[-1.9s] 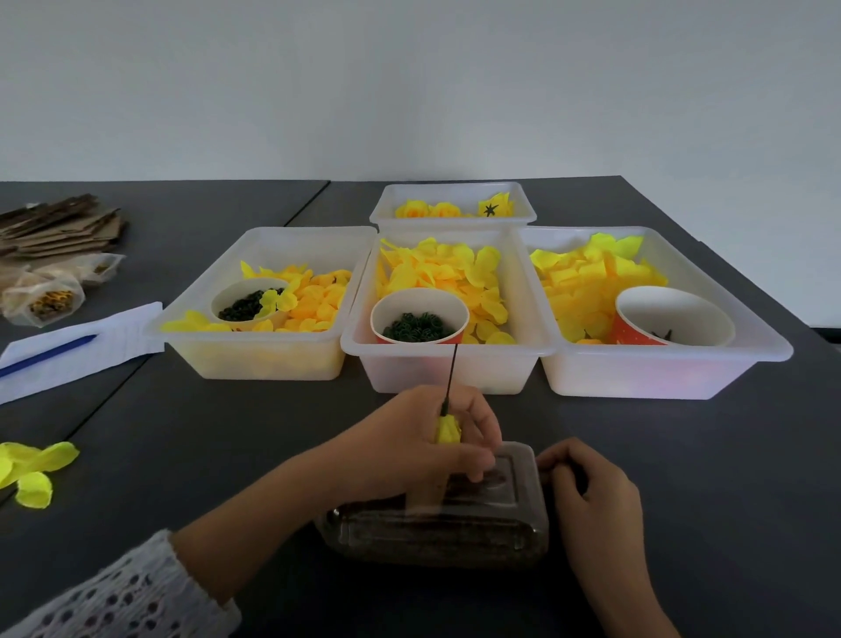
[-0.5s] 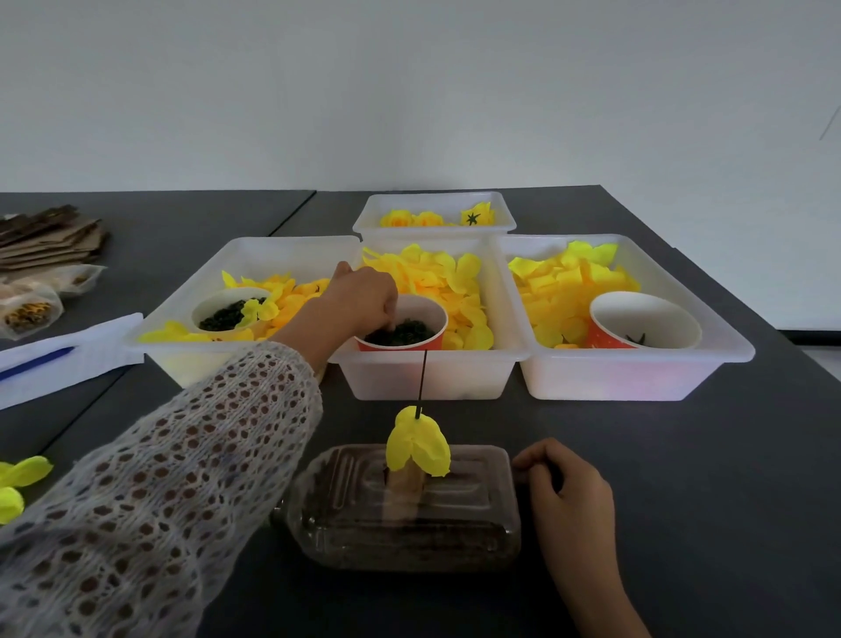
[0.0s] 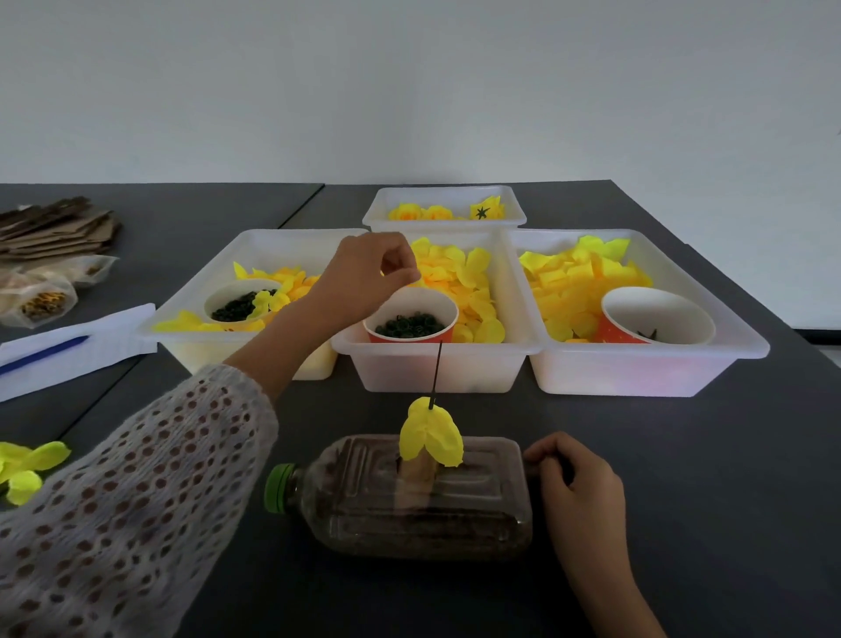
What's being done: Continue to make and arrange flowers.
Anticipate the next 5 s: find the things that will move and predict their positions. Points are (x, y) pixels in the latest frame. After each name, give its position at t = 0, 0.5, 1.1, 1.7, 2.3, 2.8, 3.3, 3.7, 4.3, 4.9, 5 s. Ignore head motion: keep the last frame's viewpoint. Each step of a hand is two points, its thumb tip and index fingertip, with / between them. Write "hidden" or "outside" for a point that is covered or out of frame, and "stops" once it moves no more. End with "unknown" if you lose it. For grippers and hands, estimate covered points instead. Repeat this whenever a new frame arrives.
small green plastic flower cup: hidden (435, 310) (442, 354) (441, 346) (432, 402) (431, 411) (430, 418) stops
left hand: (413, 272)/(410, 274) (441, 291)/(450, 312) (452, 334)/(453, 356) (453, 326)/(457, 353) (446, 328)/(472, 364) (450, 403)/(456, 448) (460, 452)/(470, 456) (450, 232)/(468, 232) (433, 285)/(427, 292) (444, 288)/(407, 278) (436, 288)/(407, 280)

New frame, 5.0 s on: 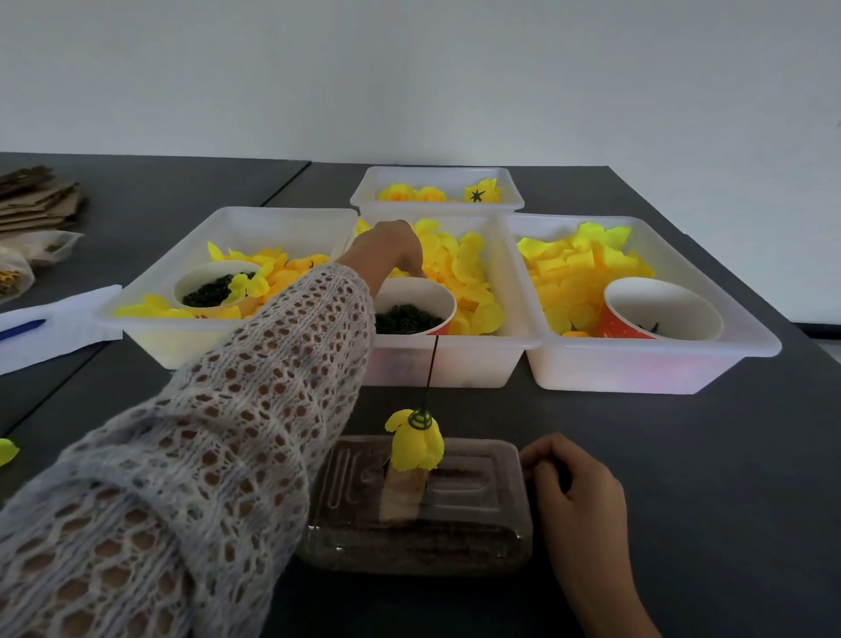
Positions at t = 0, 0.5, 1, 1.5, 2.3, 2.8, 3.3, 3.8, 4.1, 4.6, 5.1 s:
yellow rounded petal layer: hidden (438, 208) (448, 257) (434, 355) (425, 351) (413, 413) (402, 430) stops
yellow rounded petal layer: hidden hidden hidden hidden hidden hidden hidden (504, 225) (438, 309) (419, 346) (433, 344)
left hand: (428, 275)/(397, 265) (421, 204)/(427, 181) (434, 206)/(441, 240) (440, 281)/(425, 324) (447, 277)/(443, 306) (434, 370)/(417, 376) (375, 316)/(397, 334) (353, 275)/(377, 291) (341, 250)/(392, 361) (360, 380)/(359, 427) (405, 372)/(390, 425)
right hand: (538, 465)/(515, 470) (538, 464)/(515, 473) (542, 468)/(517, 476) (540, 469)/(516, 475) (551, 364)/(494, 407) (447, 390)/(436, 417) (487, 300)/(501, 288) (512, 173)/(529, 205) (455, 249)/(450, 289) (434, 285)/(428, 328) (442, 284)/(438, 320)

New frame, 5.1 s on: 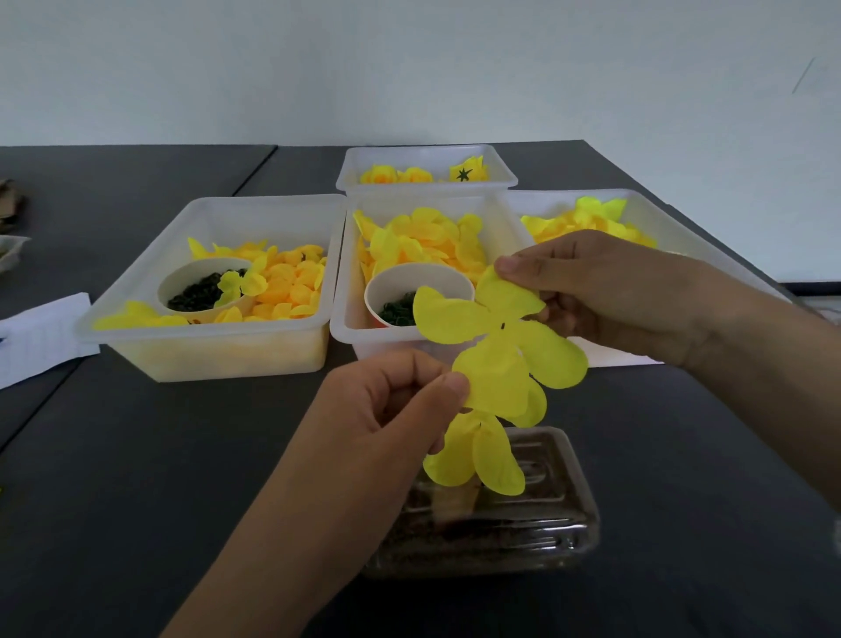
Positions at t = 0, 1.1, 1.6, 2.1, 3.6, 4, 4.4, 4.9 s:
yellow rounded petal layer: (501, 335) (480, 443) stops
yellow pointed petal layer: hidden hidden hidden hidden hidden (587, 223) (512, 336) (503, 340)
left hand: (488, 369)/(480, 430) (408, 455)/(429, 463) (332, 348)/(345, 371) (355, 325)/(373, 361) (541, 427)/(720, 540) (450, 230)/(452, 380) (449, 313)/(424, 395) (438, 326)/(440, 392)
right hand: (495, 269)/(488, 308) (506, 335)/(499, 381) (637, 188)/(624, 200) (567, 276)/(560, 263) unknown

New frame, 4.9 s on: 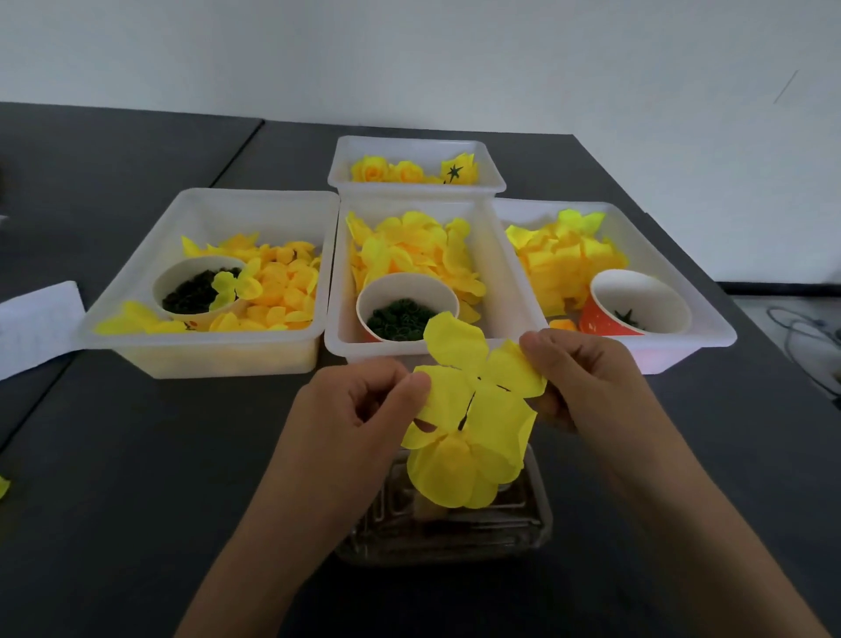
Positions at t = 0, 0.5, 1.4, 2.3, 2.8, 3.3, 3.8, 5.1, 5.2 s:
yellow pointed petal layer: (480, 384) (478, 376) (457, 439) (464, 444) (466, 443) (464, 444) (466, 442) (453, 447) (453, 447)
left hand: (425, 374)/(425, 429) (427, 362)/(430, 428) (419, 424)/(412, 463) (459, 429)/(438, 410) (471, 446)/(455, 424) (469, 446)/(454, 425) (468, 445)/(451, 429) (415, 378)/(403, 350) (402, 379)/(397, 347)
right hand: (528, 334)/(515, 387) (527, 324)/(507, 373) (493, 401)/(507, 445) (418, 391)/(410, 389) (426, 392)/(424, 400) (393, 389)/(408, 398) (412, 394)/(407, 389) (543, 272)/(542, 252) (544, 263)/(544, 247)

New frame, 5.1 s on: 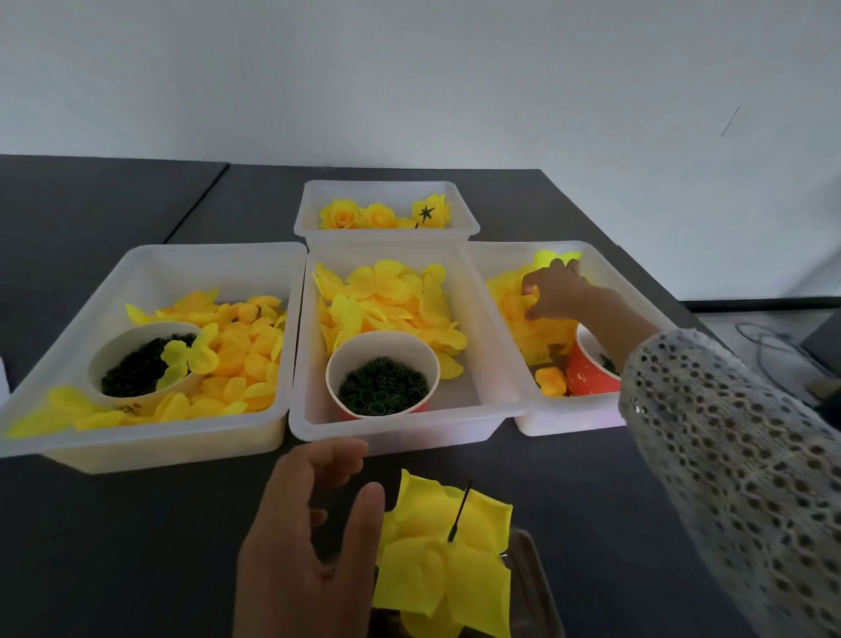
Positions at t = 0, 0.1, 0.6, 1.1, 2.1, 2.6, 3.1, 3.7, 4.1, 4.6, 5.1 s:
yellow pointed petal layer: hidden hidden (583, 252) (492, 312) (443, 442) (448, 453) (459, 444) (464, 462) (466, 461) (463, 475) (448, 526)
left hand: (392, 493)/(378, 450) (376, 503)/(370, 446) (375, 508)/(372, 459) (386, 425)/(456, 510) (407, 444)/(418, 502) (404, 444)/(430, 489) (371, 427)/(386, 496) (394, 434)/(405, 523) (387, 424)/(364, 500) (395, 435)/(407, 470) (398, 488)/(382, 543)
right hand: (524, 316)/(522, 295) (525, 306)/(523, 290) (585, 226)/(595, 243) (487, 279)/(509, 304) (515, 461)/(529, 539) (520, 489)/(486, 525) (519, 471)/(532, 530) (522, 484)/(542, 550) (543, 494)/(558, 558) (525, 494)/(538, 559) (495, 526)/(510, 587)

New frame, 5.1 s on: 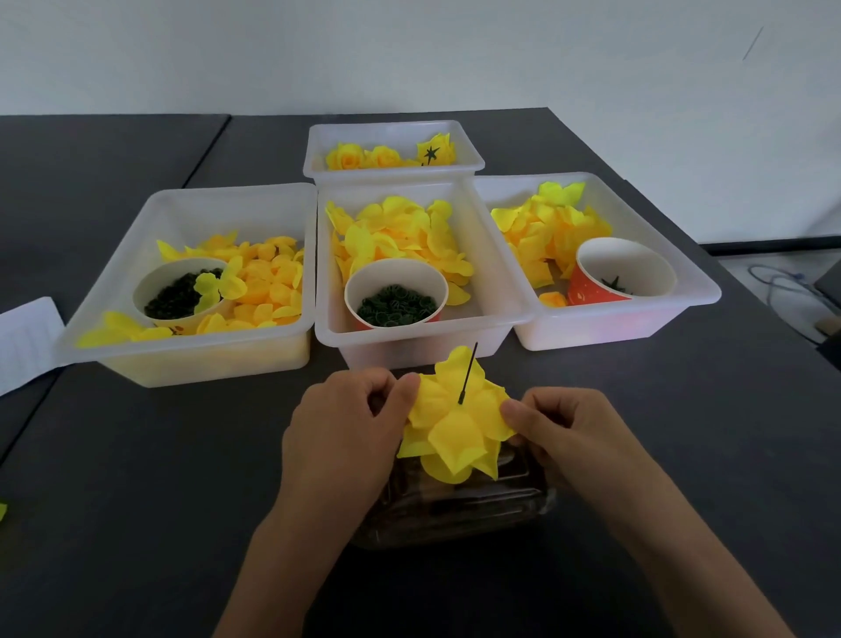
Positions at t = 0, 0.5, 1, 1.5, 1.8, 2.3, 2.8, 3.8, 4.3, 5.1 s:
yellow pointed petal layer: hidden hidden hidden (591, 207) (591, 173) (487, 352) (474, 343) (475, 337) (474, 353) (466, 395)
left hand: (415, 368)/(403, 416) (412, 389)/(402, 435) (351, 341)/(368, 398) (320, 331)/(341, 375) (336, 319)/(361, 369) (381, 314)/(412, 394) (440, 333)/(422, 380) (409, 318)/(430, 349) (414, 333)/(422, 368) (409, 371)/(396, 415)
right hand: (499, 399)/(511, 442) (499, 404)/(513, 448) (600, 195)/(597, 192) (597, 178)/(588, 170) (618, 137)/(618, 118) (506, 317)/(493, 298) (513, 288)/(487, 310) (519, 302)/(520, 303) (522, 321)/(525, 323) (503, 365)/(512, 363)

